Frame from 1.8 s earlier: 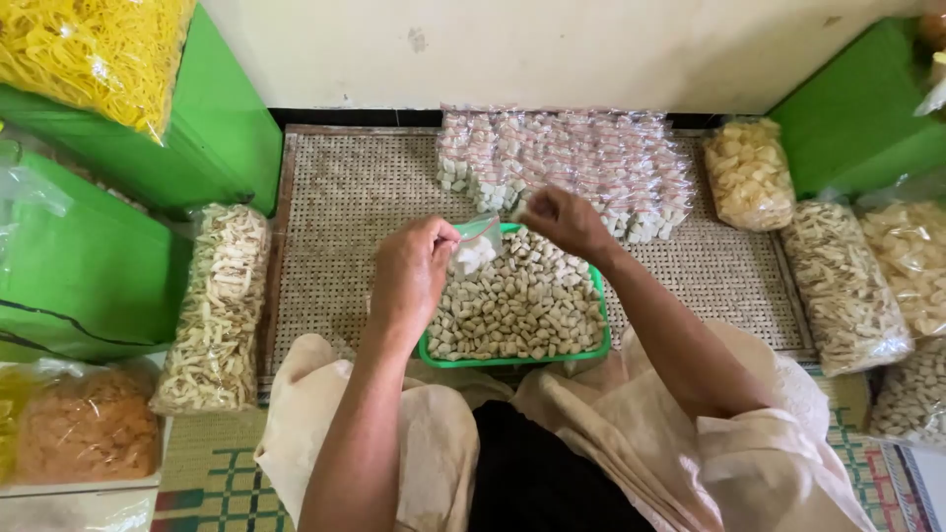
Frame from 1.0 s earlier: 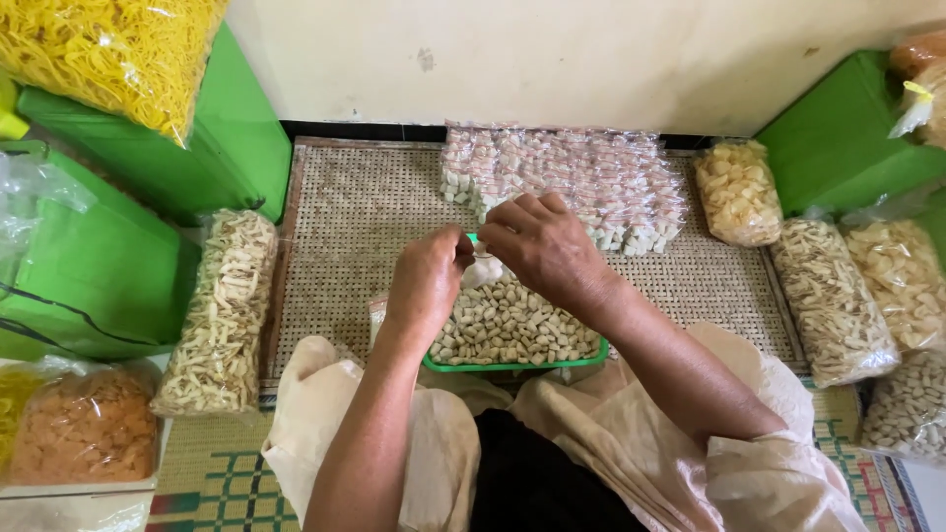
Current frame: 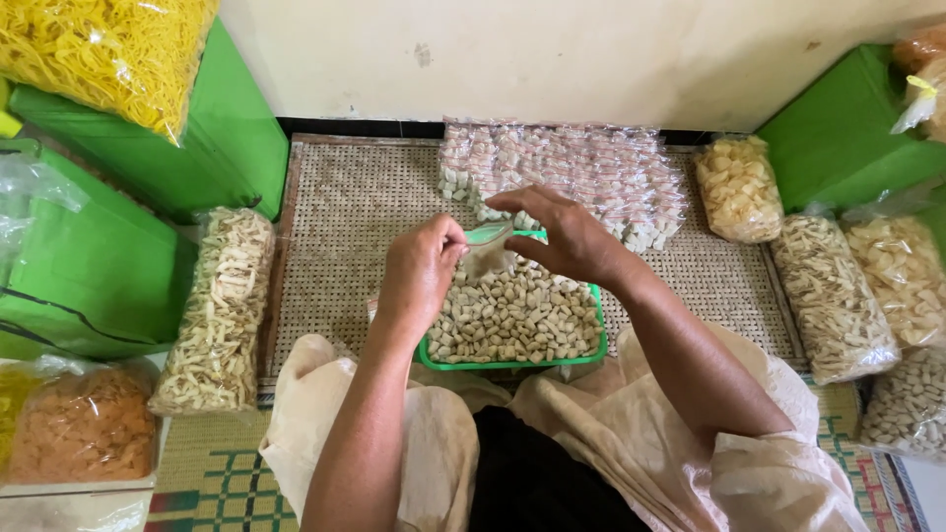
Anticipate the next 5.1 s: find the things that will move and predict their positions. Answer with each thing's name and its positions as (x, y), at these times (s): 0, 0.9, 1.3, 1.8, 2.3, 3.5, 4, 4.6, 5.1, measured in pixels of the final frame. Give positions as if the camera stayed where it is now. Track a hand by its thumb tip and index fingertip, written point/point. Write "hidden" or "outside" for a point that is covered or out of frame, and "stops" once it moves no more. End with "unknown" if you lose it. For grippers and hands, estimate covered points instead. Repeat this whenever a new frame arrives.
small clear zip bag of white snack pieces: (486, 250) (486, 242) (482, 255) (474, 244) (480, 246) (482, 272) (486, 256) (469, 249) (464, 236)
left hand: (462, 250)/(463, 245) (467, 245)/(464, 240) (460, 248)/(463, 242) (451, 247)/(453, 243) (457, 249)/(460, 243) (463, 266)/(466, 259) (465, 256)/(465, 250) (447, 251)/(447, 243) (444, 242)/(443, 235)
right hand: (512, 240)/(492, 204) (498, 259)/(485, 228) (502, 257)/(491, 242) (571, 278)/(568, 273) (561, 300)/(560, 291) (494, 247)/(483, 246) (498, 264)/(491, 227) (525, 263)/(524, 255) (477, 272)/(479, 274)

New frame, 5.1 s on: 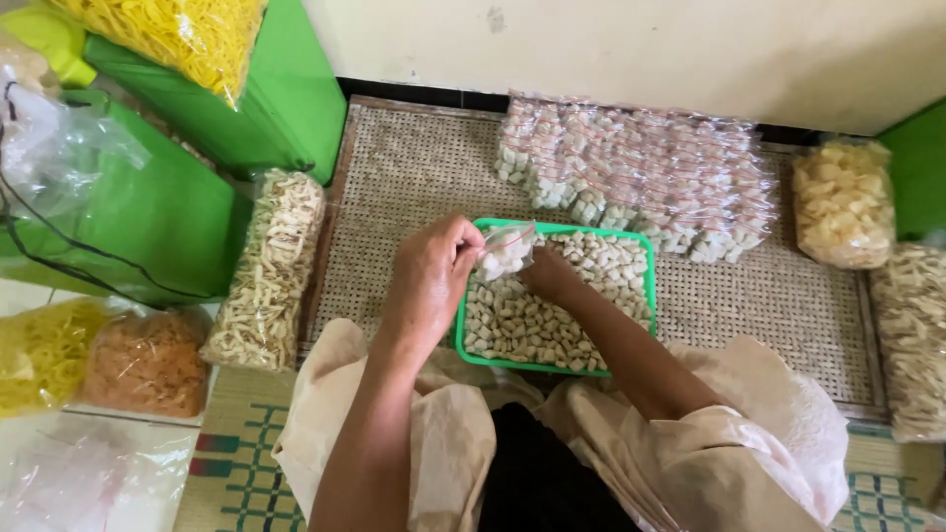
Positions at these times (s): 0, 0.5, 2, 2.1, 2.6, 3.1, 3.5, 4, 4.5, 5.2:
small clear zip bag of white snack pieces: (504, 251) (499, 247) (507, 267) (509, 267) (512, 276) (515, 269) (511, 278) (505, 283) (509, 283) (547, 143)
left hand: (482, 254)/(481, 249) (476, 250)/(475, 245) (486, 263)/(484, 254) (486, 263)/(486, 255) (492, 263)/(493, 260) (491, 261)/(491, 256) (496, 265)/(494, 259) (496, 267)/(494, 261) (489, 263)/(496, 237) (428, 302)/(430, 254)
right hand: (515, 268)/(518, 269) (525, 283)/(523, 276) (540, 227)/(547, 212) (548, 205)/(555, 184) (521, 259)/(518, 248) (532, 269)/(526, 230) (522, 276)/(517, 260) (516, 272)/(517, 264) (520, 274)/(517, 239) (569, 131)/(569, 126)

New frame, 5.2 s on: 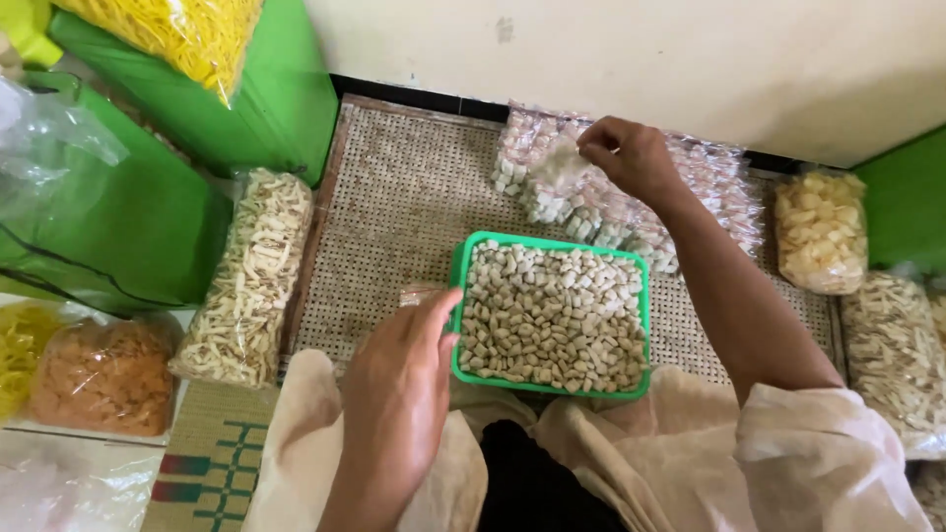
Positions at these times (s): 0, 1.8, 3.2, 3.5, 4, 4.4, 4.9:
left hand: (449, 340)/(454, 291) (390, 337)/(408, 266) (397, 315)/(403, 273) (397, 319)/(411, 271) (398, 283)/(405, 248) (421, 306)/(392, 301) (420, 312)/(412, 301)
right hand: (583, 153)/(583, 148) (463, 251)/(457, 249) (440, 297)/(435, 290) (437, 297)/(430, 290) (463, 262)/(462, 266) (661, 271)/(653, 259) (722, 318)/(714, 303)

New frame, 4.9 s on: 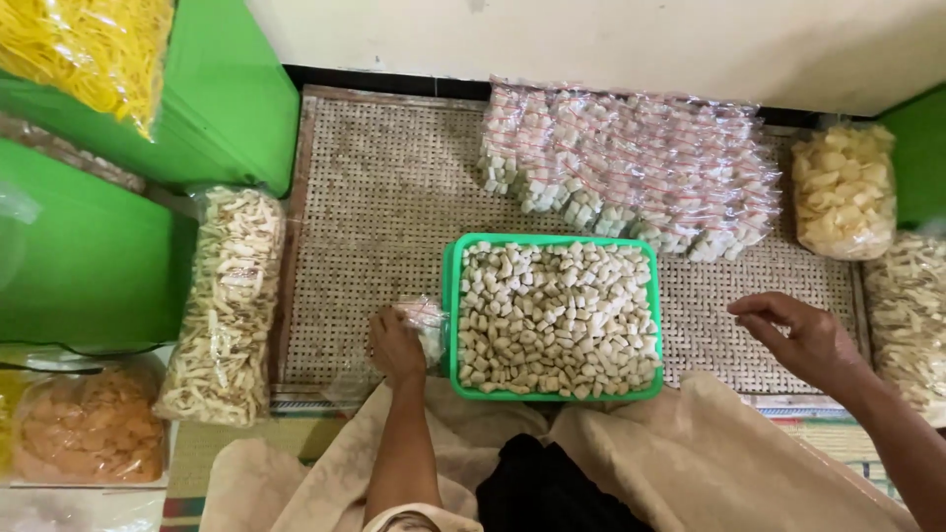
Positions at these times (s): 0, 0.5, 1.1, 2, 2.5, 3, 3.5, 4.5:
small clear zip bag with red seal line: hidden hidden (401, 325) (518, 353) (616, 456) (633, 386) (642, 364) (615, 377)
left hand: (408, 330)/(399, 320) (401, 317)/(403, 325) (411, 346)/(413, 338) (524, 354)/(511, 341) (618, 433)/(585, 400) (594, 396)/(583, 379) (619, 378)/(617, 324) (628, 390)/(611, 319)
right hand: (746, 328)/(736, 310) (766, 353)/(757, 332) (772, 359)/(762, 339) (707, 407)/(704, 377) (682, 472)/(678, 464) (693, 393)/(693, 390) (692, 366)/(679, 364) (653, 393)/(655, 388)

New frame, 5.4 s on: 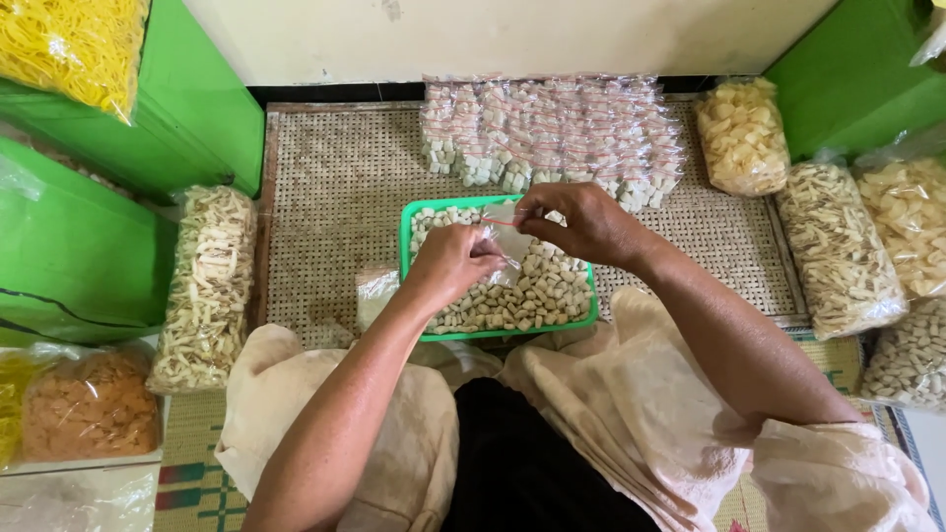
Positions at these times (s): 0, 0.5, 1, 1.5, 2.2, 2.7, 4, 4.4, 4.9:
small clear zip bag with red seal line: (504, 242) (497, 244) (492, 252) (470, 233) (451, 209) (451, 221) (480, 247) (489, 215) (470, 212)
left hand: (501, 267)/(496, 261) (488, 238)/(495, 211) (467, 249)/(473, 245) (452, 229)/(454, 232) (423, 209)/(428, 215) (423, 216)/(428, 223) (454, 242)/(460, 241) (459, 222)/(464, 224) (443, 214)/(448, 210)
right hand: (526, 229)/(521, 223) (516, 237)/(502, 234) (504, 241)/(497, 240) (488, 219)/(474, 211) (481, 305)/(466, 298) (507, 270)/(495, 266) (486, 222)/(477, 223) (504, 219)/(498, 174) (494, 230)/(480, 214)

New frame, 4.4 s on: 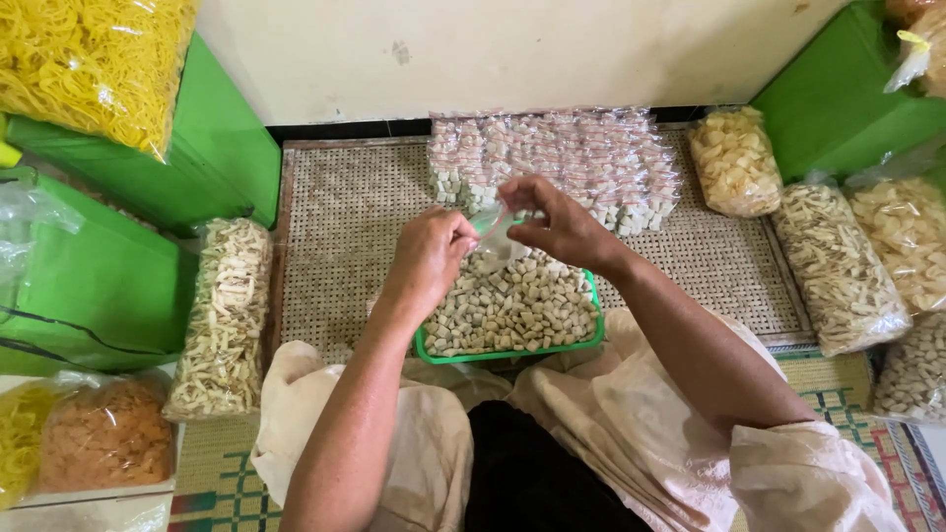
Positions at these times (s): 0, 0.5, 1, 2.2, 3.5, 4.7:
small clear zip bag with red seal line: (495, 233) (477, 231) (482, 220) (466, 222) (483, 257) (488, 272)
left hand: (466, 241)/(472, 242) (453, 233)/(457, 229) (456, 231)/(458, 226) (439, 232)/(442, 230) (459, 259)/(461, 257) (466, 264)/(469, 264)
right hand: (510, 237)/(503, 195) (500, 247)/(487, 232) (486, 247)/(482, 226) (502, 267)/(495, 264) (490, 233)/(485, 222) (510, 256)/(485, 265)

